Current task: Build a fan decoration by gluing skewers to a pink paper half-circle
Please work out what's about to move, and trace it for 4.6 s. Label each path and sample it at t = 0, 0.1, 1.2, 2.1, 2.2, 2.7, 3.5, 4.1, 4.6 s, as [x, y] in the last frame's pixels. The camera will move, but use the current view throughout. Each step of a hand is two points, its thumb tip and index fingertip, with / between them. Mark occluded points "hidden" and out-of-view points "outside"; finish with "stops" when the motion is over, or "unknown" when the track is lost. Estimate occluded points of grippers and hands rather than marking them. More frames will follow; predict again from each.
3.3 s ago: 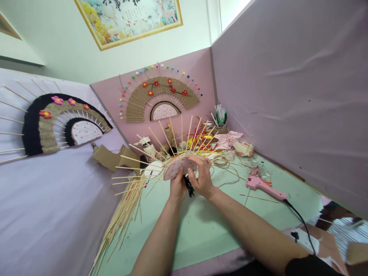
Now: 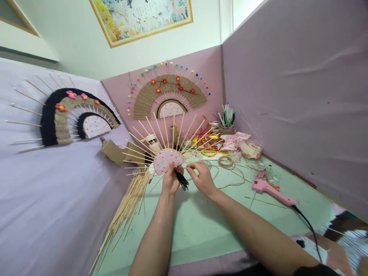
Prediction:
pink half-circle fan with skewers and black tassel: [168, 159] [168, 160] [169, 160] [169, 161] [169, 161] [172, 161] [177, 164] stops
pink hot glue gun: [267, 188] [267, 188] [267, 188] [264, 174] [261, 168] [226, 180] [219, 180] stops
length of jute twine: [227, 170] [227, 170] [219, 165] stops
left hand: [173, 161]/[173, 163] [172, 160]/[174, 163] [172, 161]/[175, 164] [172, 162]/[175, 163] [172, 162]/[175, 163] [176, 163]/[178, 166] [185, 168]/[185, 170] stops
right hand: [187, 168]/[186, 169] [184, 172]/[183, 172] [244, 178]/[246, 178] [264, 178]/[269, 182] [262, 174]/[261, 177] [225, 185]/[219, 189] [218, 187]/[213, 189] [218, 186]/[215, 193] [219, 186]/[217, 194]

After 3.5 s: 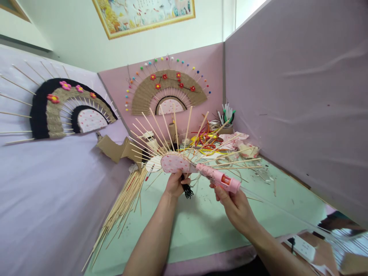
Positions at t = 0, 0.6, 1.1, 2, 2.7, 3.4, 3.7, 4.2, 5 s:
pink hot glue gun: [221, 179] [222, 178] [222, 178] [221, 179] [221, 180] [221, 181] [222, 181] [222, 180] [258, 181]
left hand: [183, 166]/[183, 168] [183, 166]/[183, 167] [183, 166]/[183, 168] [179, 167]/[181, 169] [180, 164]/[180, 168] [179, 163]/[179, 167] [179, 164]/[179, 167] [178, 163]/[179, 167] [174, 162]/[175, 162]
right hand: [216, 186]/[211, 188] [217, 185]/[213, 192] [218, 185]/[215, 193] [218, 186]/[216, 194] [218, 187]/[219, 198] [219, 188]/[220, 201] [219, 188]/[221, 201] [219, 187]/[219, 200] [262, 182]/[263, 187]

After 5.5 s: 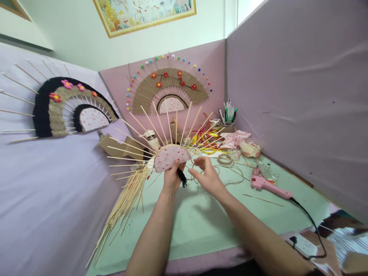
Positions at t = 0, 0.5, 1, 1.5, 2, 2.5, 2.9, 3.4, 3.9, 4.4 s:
length of jute twine: [223, 166] [229, 165] [229, 165] [230, 165] [231, 164] stops
right hand: [192, 168]/[199, 161] [206, 157]/[205, 157] [204, 161]/[200, 158] [203, 166]/[196, 155] [203, 164]/[195, 157] [201, 164]/[198, 161] [201, 164]/[198, 163] [201, 165]/[196, 163] [200, 165]/[195, 163] [198, 167]/[193, 163]

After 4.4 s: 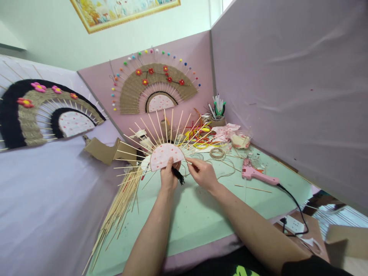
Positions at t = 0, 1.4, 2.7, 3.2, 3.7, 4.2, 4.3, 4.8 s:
pink half-circle fan with skewers and black tassel: [167, 156] [172, 156] [176, 156] [175, 156] stops
left hand: [172, 156]/[170, 155] [178, 157]/[174, 154] [184, 160]/[178, 154] [182, 159]/[177, 155] [179, 158]/[175, 153] stops
right hand: [189, 164]/[184, 160] [194, 162]/[196, 148] [197, 160]/[200, 147] [197, 160]/[199, 146] [196, 161]/[196, 148] stops

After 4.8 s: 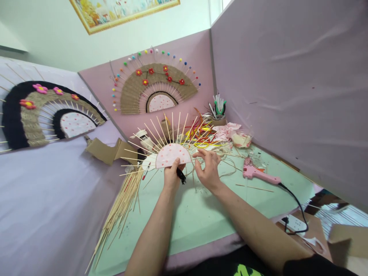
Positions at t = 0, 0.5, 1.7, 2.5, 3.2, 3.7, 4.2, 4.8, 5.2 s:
pink half-circle fan with skewers and black tassel: [173, 155] [173, 155] [171, 155] [166, 156] [170, 155] [174, 156] [172, 158] [158, 156] [145, 158]
length of jute twine: [223, 159] [223, 160] [222, 160] [217, 159] [217, 159] [217, 159] [216, 159] [195, 168] [190, 173]
left hand: [179, 157]/[175, 153] [179, 157]/[175, 153] [177, 156]/[174, 154] [170, 156]/[170, 158] [172, 158]/[174, 159] [176, 161]/[178, 157] [176, 162]/[179, 155] [160, 160]/[163, 152] [150, 160]/[150, 153]
right hand: [196, 160]/[197, 150] [197, 160]/[196, 152] [196, 161]/[195, 153] [193, 162]/[192, 161] [189, 162]/[190, 165] [187, 163]/[191, 162] [193, 157]/[196, 156] [194, 158]/[199, 153] [202, 156]/[204, 153]

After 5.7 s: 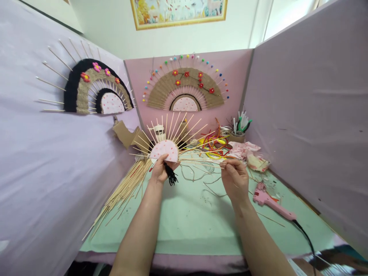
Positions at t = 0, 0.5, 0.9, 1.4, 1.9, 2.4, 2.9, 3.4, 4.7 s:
pink half-circle fan with skewers and black tassel: [164, 150] [174, 153] [200, 168] [204, 174] [188, 163] [188, 162] [188, 162] [188, 163] [202, 162]
length of jute twine: [207, 175] [209, 177] [223, 167] [226, 168] [215, 179] [209, 185] [209, 186] [209, 187] [240, 176]
left hand: [168, 155]/[170, 149] [176, 157]/[180, 151] [202, 173]/[208, 170] [204, 179]/[213, 177] [189, 165]/[192, 159] [190, 165]/[193, 159] [190, 166]/[192, 158] [190, 166]/[192, 158] [208, 168]/[208, 166]
right hand: [227, 165]/[228, 162] [220, 160]/[223, 160] [221, 160]/[222, 162] [224, 160]/[226, 163] [211, 166]/[213, 165] [202, 172]/[203, 172] [202, 172]/[204, 173] [203, 172]/[204, 174] [214, 165]/[212, 177]

